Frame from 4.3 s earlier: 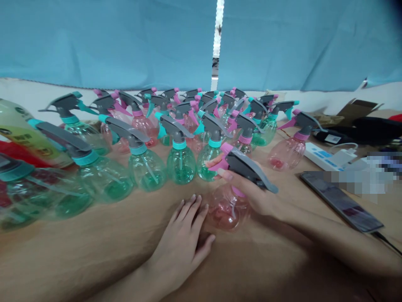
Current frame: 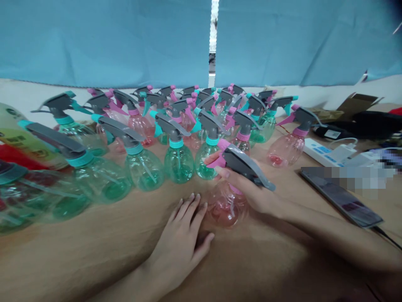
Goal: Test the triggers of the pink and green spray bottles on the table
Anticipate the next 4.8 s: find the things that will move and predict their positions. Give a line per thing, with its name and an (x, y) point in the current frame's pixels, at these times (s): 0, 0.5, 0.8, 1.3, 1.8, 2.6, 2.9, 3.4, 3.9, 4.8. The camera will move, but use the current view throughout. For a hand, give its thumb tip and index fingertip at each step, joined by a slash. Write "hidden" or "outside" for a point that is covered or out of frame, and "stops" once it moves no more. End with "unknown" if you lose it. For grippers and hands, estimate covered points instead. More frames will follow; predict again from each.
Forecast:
pink spray bottle: (231, 190) (234, 192) (236, 193) (233, 190) (233, 190) (233, 189) (233, 190) (235, 191) (234, 192) (273, 176)
left hand: (209, 233)/(209, 206) (209, 233)/(207, 206) (209, 233)/(207, 206) (209, 233)/(208, 207) (209, 233)/(208, 207) (210, 234)/(208, 207) (209, 234)/(207, 207) (209, 233)/(208, 207) (210, 233)/(207, 207) (213, 225)/(211, 204)
right hand: (216, 174)/(219, 173) (219, 171)/(224, 179) (221, 172)/(229, 182) (220, 172)/(210, 169) (220, 171)/(211, 169) (220, 172)/(212, 167) (220, 172)/(213, 167) (219, 170)/(224, 179) (215, 173)/(213, 175) (264, 181)/(279, 179)

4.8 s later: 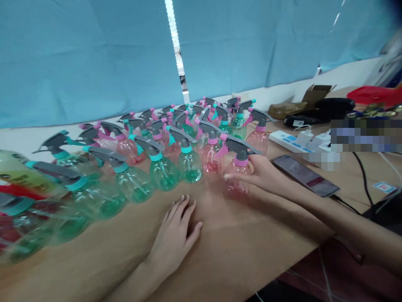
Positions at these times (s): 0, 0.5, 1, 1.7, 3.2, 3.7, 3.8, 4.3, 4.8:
pink spray bottle: (238, 170) (241, 147) (234, 142) stops
pink spray bottle: (258, 136) (258, 136) (258, 136) (258, 136) (207, 204) (181, 213) (184, 210) (179, 200) (180, 199)
left hand: (199, 222)/(196, 204) (238, 202)/(234, 187) (248, 196)/(246, 182) (257, 191)/(257, 178) (215, 223)/(199, 189) (194, 245)/(179, 204) (191, 245)/(179, 204) (185, 231)/(182, 210) (185, 230)/(181, 212)
right hand: (230, 176)/(244, 172) (232, 144)/(243, 144) (226, 139)/(234, 136) (268, 130)/(269, 134) (191, 208)/(197, 190) (147, 217)/(145, 205) (150, 210)/(150, 199) (158, 194)/(157, 185) (160, 192)/(160, 187)

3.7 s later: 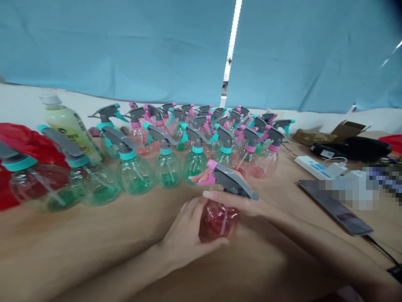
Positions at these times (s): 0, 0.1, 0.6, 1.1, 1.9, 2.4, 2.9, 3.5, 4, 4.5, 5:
pink spray bottle: (222, 205) (223, 202) (225, 189) (226, 188) (228, 189) (228, 189) (228, 189) (228, 189) (230, 192) (230, 191) (228, 187)
left hand: (225, 240)/(216, 196) (220, 239)/(212, 196) (210, 224)/(206, 203) stops
right hand: (206, 197)/(200, 186) (207, 191)/(203, 182) (213, 179)/(210, 170) (215, 178)/(211, 173) (215, 177)/(211, 168) (215, 177)/(209, 164) (214, 178)/(209, 163) (217, 175)/(217, 175) (219, 176)/(225, 182) (218, 181)/(209, 170) (216, 181)/(208, 169)

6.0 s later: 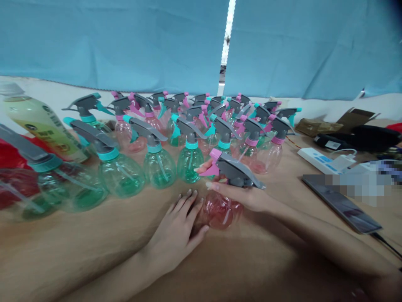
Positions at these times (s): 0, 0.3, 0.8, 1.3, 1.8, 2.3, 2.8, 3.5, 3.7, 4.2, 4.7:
right hand: (207, 185)/(198, 164) (207, 185)/(198, 171) (211, 176)/(214, 181) (210, 176)/(208, 167) (210, 177)/(205, 158) (210, 177)/(205, 158) (210, 180)/(200, 164) (211, 178)/(202, 171) (212, 179)/(210, 178) (211, 179)/(205, 166) (213, 177)/(221, 181)

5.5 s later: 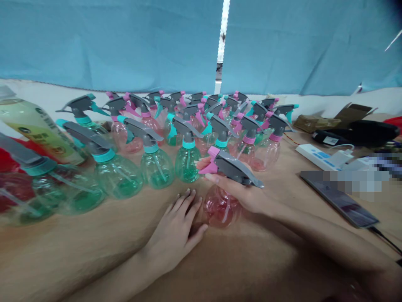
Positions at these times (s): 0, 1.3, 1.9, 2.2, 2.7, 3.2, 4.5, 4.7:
pink spray bottle: (225, 192) (225, 192) (225, 193) (226, 194) (226, 194) (228, 193) (301, 145) (299, 141)
right hand: (208, 179)/(203, 170) (209, 178)/(207, 170) (209, 177)/(215, 178) (208, 177)/(213, 179) (207, 183)/(211, 179) (222, 199)/(223, 175) (299, 140)/(298, 142) (297, 136)/(295, 139)

